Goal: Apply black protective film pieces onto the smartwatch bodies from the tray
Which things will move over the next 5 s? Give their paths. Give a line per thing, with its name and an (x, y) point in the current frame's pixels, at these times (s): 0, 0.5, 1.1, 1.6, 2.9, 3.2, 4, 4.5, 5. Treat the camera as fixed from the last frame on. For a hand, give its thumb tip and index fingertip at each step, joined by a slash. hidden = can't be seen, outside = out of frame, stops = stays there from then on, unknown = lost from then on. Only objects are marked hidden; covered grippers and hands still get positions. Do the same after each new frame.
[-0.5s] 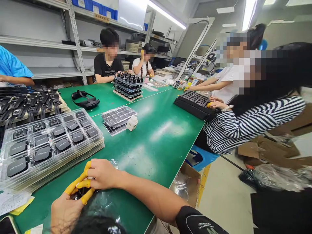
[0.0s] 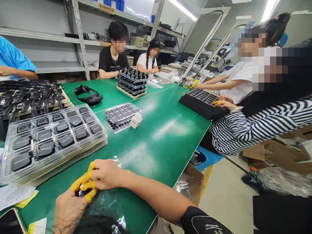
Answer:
black smartwatch body: (83, 190) (82, 192) (83, 190) (86, 190) (79, 181) (82, 181) (92, 185) stops
small white wiping cloth: hidden hidden hidden (98, 182) (114, 147) stops
clear plastic backing sheet: (108, 198) (108, 198) (108, 198) (108, 198) (108, 201) (110, 216) stops
black protective film piece: hidden hidden hidden hidden (92, 175) (95, 174) (92, 185) stops
left hand: (92, 185)/(88, 180) (90, 185)/(88, 180) (93, 185)/(88, 179) (99, 189)/(96, 174) (93, 184)/(85, 171) (96, 186)/(87, 172) (102, 187)/(97, 173) stops
right hand: (90, 181)/(94, 178) (92, 182)/(95, 180) (89, 181)/(93, 176) (93, 178)/(92, 180) (94, 173)/(94, 174) (97, 173)/(95, 174) (88, 184)/(96, 176) stops

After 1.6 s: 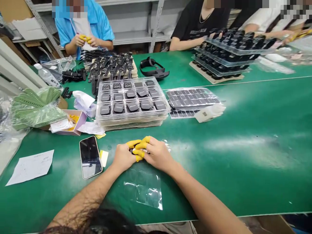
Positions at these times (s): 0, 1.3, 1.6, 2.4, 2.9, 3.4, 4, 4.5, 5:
black smartwatch body: (134, 150) (133, 140) (135, 142) (140, 149) (141, 150) (141, 150) (141, 150) (146, 138) (138, 84)
small white wiping cloth: (143, 150) (167, 128) stops
clear plastic backing sheet: (145, 182) (152, 169) (149, 181) stops
black protective film piece: hidden (144, 142) (146, 143) (142, 149) (142, 150) (141, 150) (141, 149) (145, 138) (143, 113)
left hand: (144, 156)/(143, 143) (145, 149)/(137, 136) (146, 152)/(138, 137) (148, 156)/(145, 142) stops
right hand: (143, 144)/(141, 146) (146, 142)/(146, 142) (148, 143)/(146, 143) (140, 147)/(145, 144) (140, 146)/(145, 145) (139, 146)/(145, 145) (140, 148)/(144, 138) (145, 135)/(147, 128) (131, 86)/(134, 84)

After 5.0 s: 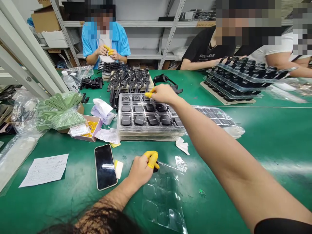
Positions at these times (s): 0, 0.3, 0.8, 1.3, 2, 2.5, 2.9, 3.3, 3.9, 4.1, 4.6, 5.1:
black smartwatch body: (146, 99) (150, 94) (153, 163) (152, 164) (154, 162) (153, 165) (154, 165) (151, 165) (162, 171) (161, 170) (161, 171) (157, 166)
small white wiping cloth: (182, 145) (182, 145) (182, 145) (182, 145) (185, 147) (174, 159) (163, 169) (157, 163) (179, 146) stops
clear plastic backing sheet: (164, 197) (164, 197) (164, 197) (164, 197) (164, 197) (164, 197) (164, 197) (164, 197) (180, 193) (177, 194) (178, 196) (166, 205)
black protective film piece: (163, 127) (161, 115) (159, 98) stops
black protective film piece: hidden hidden hidden hidden hidden hidden hidden hidden (162, 161) (162, 161) (161, 160) (173, 158)
left hand: (157, 155)/(159, 157) (158, 156)/(159, 156) (163, 174)/(156, 150) (158, 170)/(155, 155) (164, 171)/(158, 156) (162, 173)/(160, 160) (160, 174)/(159, 159) (162, 173)/(159, 158) (166, 177)/(169, 166) (165, 175)/(168, 163) (166, 177)/(167, 166) (166, 178)/(162, 160)
right hand: (148, 98)/(151, 97) (146, 99)/(149, 95) (154, 161)/(156, 159) (157, 159)/(157, 160) (179, 146)/(179, 147) unknown

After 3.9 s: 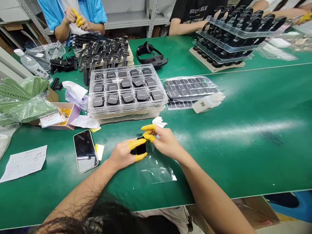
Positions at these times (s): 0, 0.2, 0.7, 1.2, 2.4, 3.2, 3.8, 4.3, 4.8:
black smartwatch body: (140, 148) (139, 146) (140, 148) (138, 143) (138, 143) (133, 79) (121, 74) stops
clear plastic backing sheet: (156, 164) (153, 165) (155, 166) (145, 175) (145, 175) (145, 175) (139, 152) (207, 145) (209, 145)
black protective film piece: (141, 138) (141, 138) (140, 137) (149, 134) (138, 143) (133, 79) (121, 74) stops
left hand: (144, 152)/(146, 141) (143, 150)/(144, 139) (144, 152)/(145, 142) (145, 153)/(143, 137) (145, 152)/(143, 137) (136, 136)/(139, 133) (129, 136)/(131, 125) (109, 73)/(107, 71) (112, 75)/(105, 70)
right hand: (147, 135)/(140, 131) (145, 139)/(139, 135) (145, 136)/(143, 136) (148, 133)/(152, 131) (141, 138)/(145, 131) (130, 76)/(132, 75) (150, 142)/(157, 127) (208, 135)/(223, 130) (160, 138)/(158, 135)

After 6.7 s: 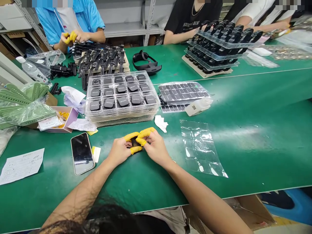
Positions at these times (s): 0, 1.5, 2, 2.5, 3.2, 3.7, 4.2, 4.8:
black smartwatch body: (135, 142) (131, 135) (131, 135) (132, 137) (133, 145) (134, 139) stops
clear sheet of black film pieces: hidden (173, 91) (177, 81) (166, 108) (145, 164) stops
white plastic bottle: (198, 107) (198, 107) (198, 107) (198, 107) (198, 107) (198, 104) (224, 107) (237, 112)
left hand: (142, 149)/(139, 136) (138, 144)/(132, 128) (139, 147)/(133, 129) (139, 148)/(134, 130) (137, 157)/(136, 137) (142, 150)/(135, 133) stops
right hand: (139, 137)/(140, 138) (178, 84)/(182, 81) (188, 70)/(188, 73) unknown

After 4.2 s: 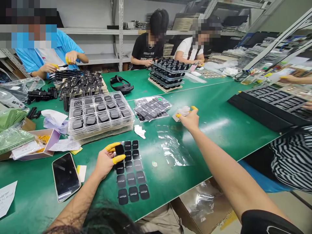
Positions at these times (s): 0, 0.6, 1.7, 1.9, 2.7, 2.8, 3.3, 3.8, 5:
black smartwatch body: (119, 150) (120, 150) (120, 178) (124, 179) (119, 152) (119, 151) (117, 154) (119, 154) (118, 162)
small white wiping cloth: (140, 131) (140, 131) (140, 131) (140, 131) (140, 131) (140, 131) (140, 131) (142, 137) (125, 166)
clear sheet of black film pieces: (131, 172) (131, 172) (139, 185) (146, 201) (126, 174) (127, 175) (128, 180) (128, 179) (127, 184)
white sheet of black film pieces: (152, 107) (153, 108) (135, 137) (129, 146) (115, 145) stops
white plastic bottle: (181, 113) (189, 116) stops
left hand: (127, 156)/(120, 144) (126, 156)/(120, 144) (117, 205)/(126, 168) (121, 210)/(130, 170) (124, 158)/(119, 146) (123, 157)/(119, 146) (124, 157)/(120, 147) (125, 159)/(120, 147) (123, 167)/(120, 154)
right hand: (178, 116)/(190, 107) (158, 110)/(163, 108) unknown

